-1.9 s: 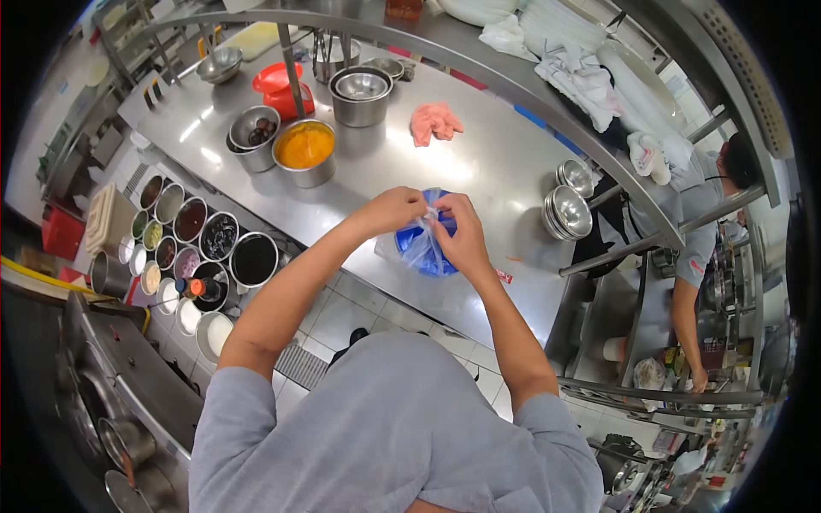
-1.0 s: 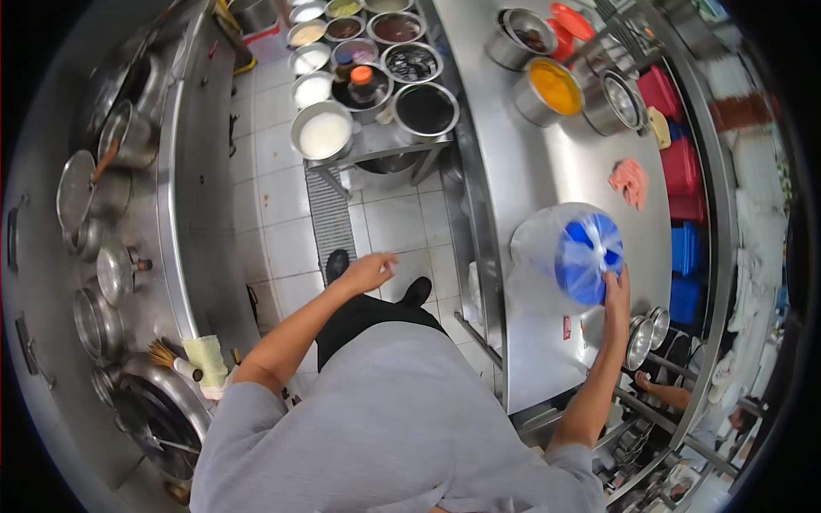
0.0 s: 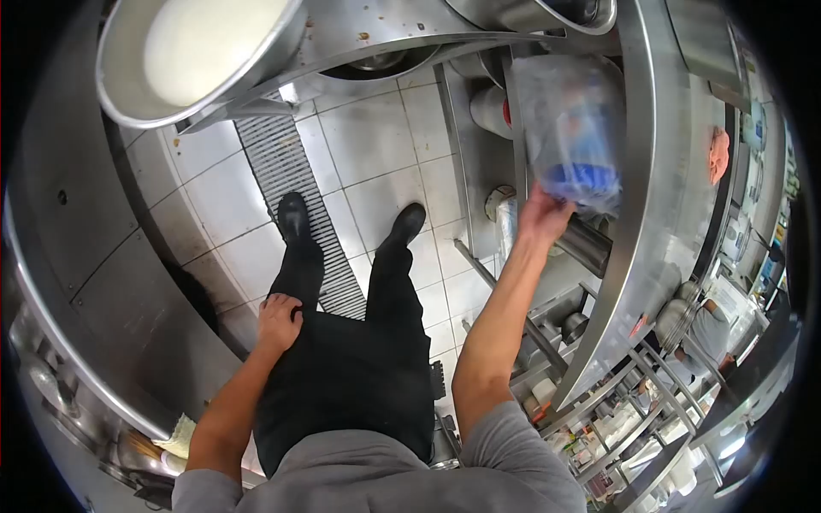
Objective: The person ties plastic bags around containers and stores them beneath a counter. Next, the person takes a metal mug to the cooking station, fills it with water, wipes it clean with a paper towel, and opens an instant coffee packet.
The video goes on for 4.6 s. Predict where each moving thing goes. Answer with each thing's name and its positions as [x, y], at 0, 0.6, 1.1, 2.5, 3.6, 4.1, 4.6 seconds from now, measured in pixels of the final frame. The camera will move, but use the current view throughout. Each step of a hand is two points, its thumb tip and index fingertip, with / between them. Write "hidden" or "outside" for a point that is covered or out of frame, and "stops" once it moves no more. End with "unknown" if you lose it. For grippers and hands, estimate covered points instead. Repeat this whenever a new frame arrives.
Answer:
steel mug with black handle: hidden [568, 176] [568, 176] [469, 225] [561, 280] [659, 316] [667, 315]
round steel and black mug lid: hidden hidden [594, 187] [483, 228] [580, 302] [677, 330] [696, 341]
small metal spoon: hidden hidden hidden hidden hidden [644, 353] [645, 327]
left hand: [298, 315]/[298, 306] [293, 271]/[294, 262] [308, 287]/[308, 278] [468, 242]/[473, 195] [557, 306]/[587, 241] [646, 347]/[694, 301] [689, 343]/[695, 331]
right hand: [572, 191]/[572, 173] [647, 94]/[643, 89] [485, 132]/[489, 125] [526, 218]/[532, 198] [500, 222]/[504, 213] [644, 354]/[648, 342] [652, 330]/[639, 320]

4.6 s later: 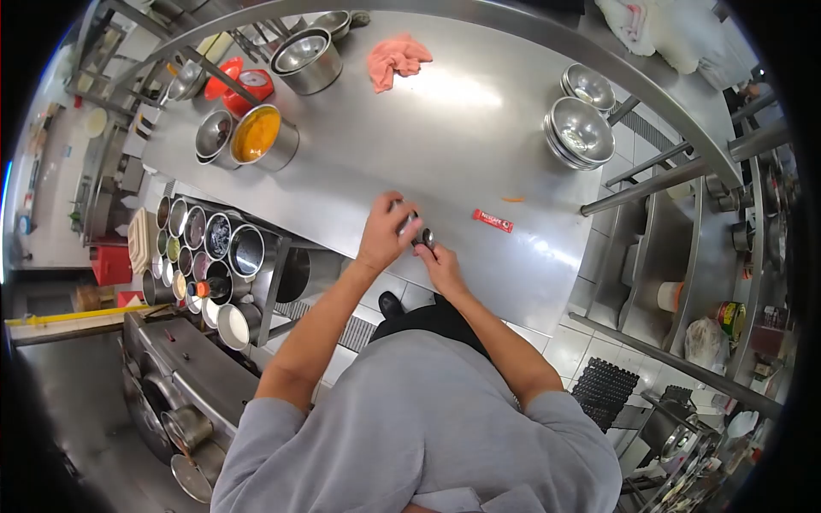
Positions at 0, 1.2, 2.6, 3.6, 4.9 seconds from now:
steel mug with black handle: [408, 228] [407, 232] outside outside outside
round steel and black mug lid: [403, 218] [361, 224] hidden hidden hidden
small metal spoon: [430, 242] [473, 245] hidden hidden hidden
left hand: [416, 219]/[413, 205] [348, 282]/[341, 266] outside outside outside
right hand: [415, 246]/[415, 250] [419, 258]/[427, 250] outside outside outside

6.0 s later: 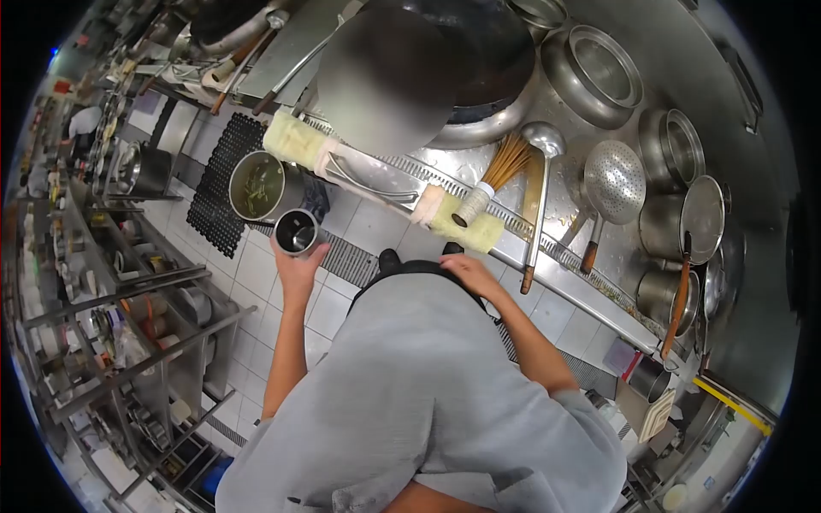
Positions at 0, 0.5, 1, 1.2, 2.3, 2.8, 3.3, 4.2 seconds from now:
steel mug with black handle: [296, 233] [292, 278] [318, 257] [332, 241] [433, 231] [414, 219] [351, 254] [528, 82]
left hand: [328, 247]/[292, 224] [319, 295]/[283, 266] [339, 273]/[308, 237] [357, 263]/[327, 223] [432, 264]/[436, 218] [432, 250]/[419, 207] [374, 274]/[340, 241] [522, 124]/[499, 44]
right hand: [446, 264]/[442, 261] [445, 218]/[442, 216] [460, 249]/[459, 236] [527, 262]/[533, 247] [461, 250]/[461, 240] [457, 267]/[459, 257] [433, 230]/[429, 233] [556, 96]/[552, 99]

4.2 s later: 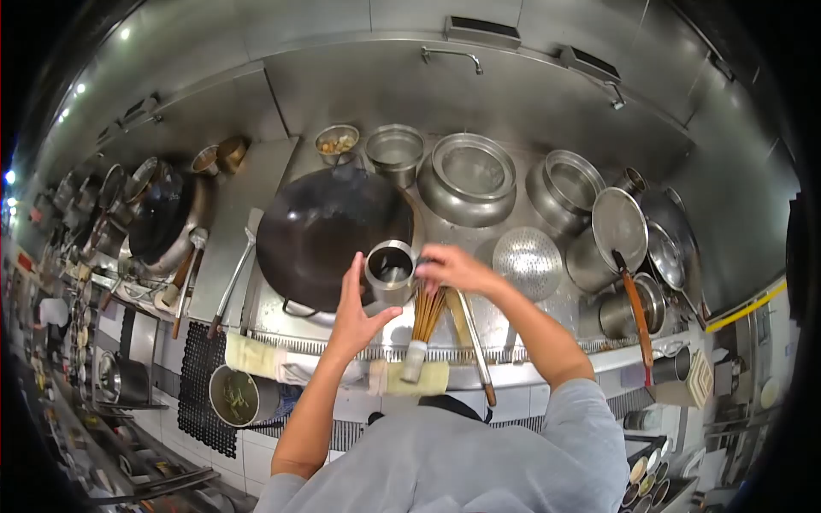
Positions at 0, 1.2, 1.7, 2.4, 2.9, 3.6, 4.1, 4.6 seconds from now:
steel mug with black handle: [391, 272] [475, 107] [471, 97] [464, 94] [479, 105] [476, 154] [438, 367] [467, 459]
left hand: [400, 310]/[357, 254] [347, 394]/[321, 366] [357, 404]/[330, 377] [348, 405]/[321, 379] [354, 403]/[330, 376] [364, 404]/[348, 377] [405, 376]/[419, 373] [450, 463]/[478, 446]
right hand: [418, 269]/[418, 271] [488, 105]/[489, 115] [475, 90]/[468, 88] [480, 95]/[475, 100] [484, 105]/[486, 114] [496, 167]/[492, 167] [459, 380]/[453, 388] [442, 495]/[452, 486]

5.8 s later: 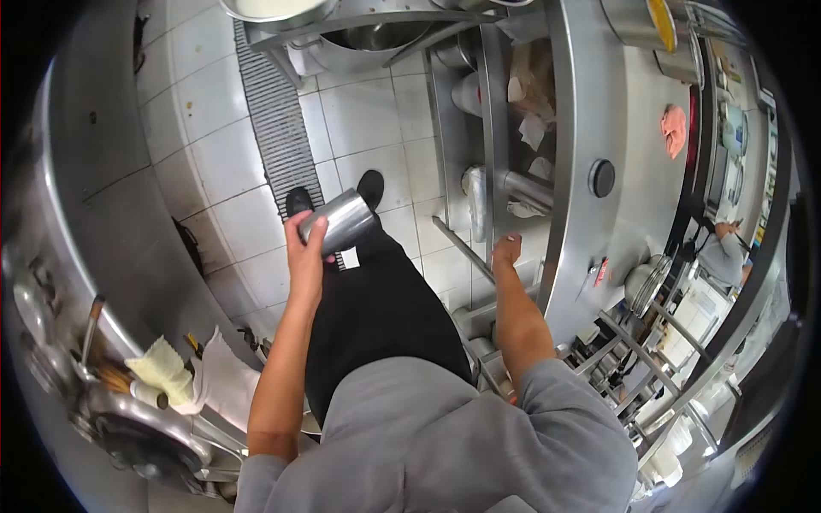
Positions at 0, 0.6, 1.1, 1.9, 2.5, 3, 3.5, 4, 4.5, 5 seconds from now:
steel mug with black handle: [339, 223] [306, 224] [328, 288] [374, 431] [366, 419] [314, 486] [346, 440] [361, 325] [408, 374] [415, 348]
white paper towel: [531, 131] [535, 133] [431, 209] [438, 288] [452, 285] [517, 313] [469, 305] [604, 283] hidden hidden
left hand: [319, 217]/[311, 213] [288, 224]/[281, 217] [287, 259]/[325, 230] [336, 486]/[383, 291] [313, 463]/[381, 295] [234, 505]/[414, 382] [270, 470]/[417, 321] [272, 306]/[354, 295] [415, 357]/[446, 312] [400, 330]/[415, 283]
right hand: [501, 237]/[503, 234] [530, 138]/[532, 146] [455, 238]/[433, 219] [415, 327]/[410, 310] [455, 300]/[457, 282] [539, 283]/[531, 289] [485, 317]/[442, 307] [583, 311]/[603, 312] [442, 425]/[430, 408] [401, 376]/[381, 336]

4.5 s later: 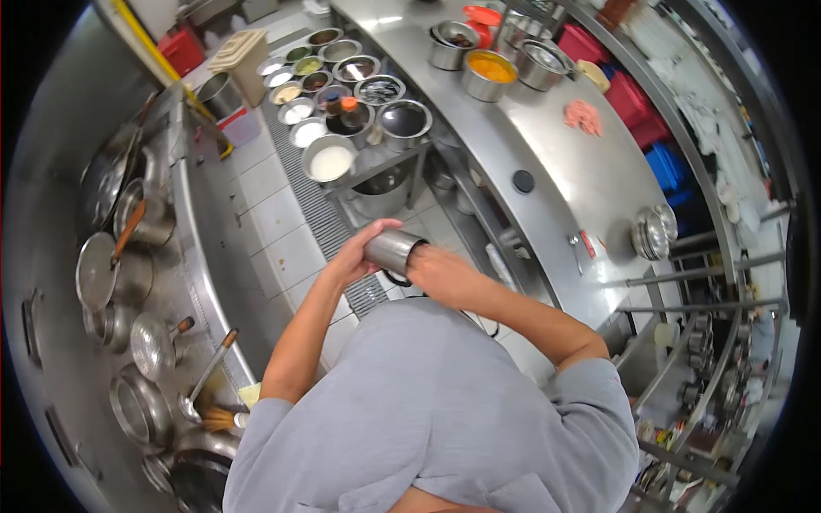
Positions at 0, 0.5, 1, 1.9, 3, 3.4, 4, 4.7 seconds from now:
steel mug with black handle: [395, 253] [402, 253] [395, 237] [494, 232] [556, 155] [572, 161] [573, 166] [564, 168]
white paper towel: hidden hidden hidden hidden [606, 191] [608, 146] [598, 171] [601, 170]
left hand: [380, 221]/[399, 224] [383, 229]/[391, 225] [377, 208]/[393, 221] [490, 252]/[507, 215] [566, 153]/[557, 142] [572, 145]/[565, 148] [580, 157]/[567, 147] [559, 142]/[556, 146]
right hand: [420, 277]/[410, 267] [413, 291]/[400, 276] [419, 261]/[407, 257] [496, 256]/[487, 246] [608, 202]/[605, 187] [609, 162]/[602, 151] [592, 182]/[593, 175] [605, 170]/[598, 165]

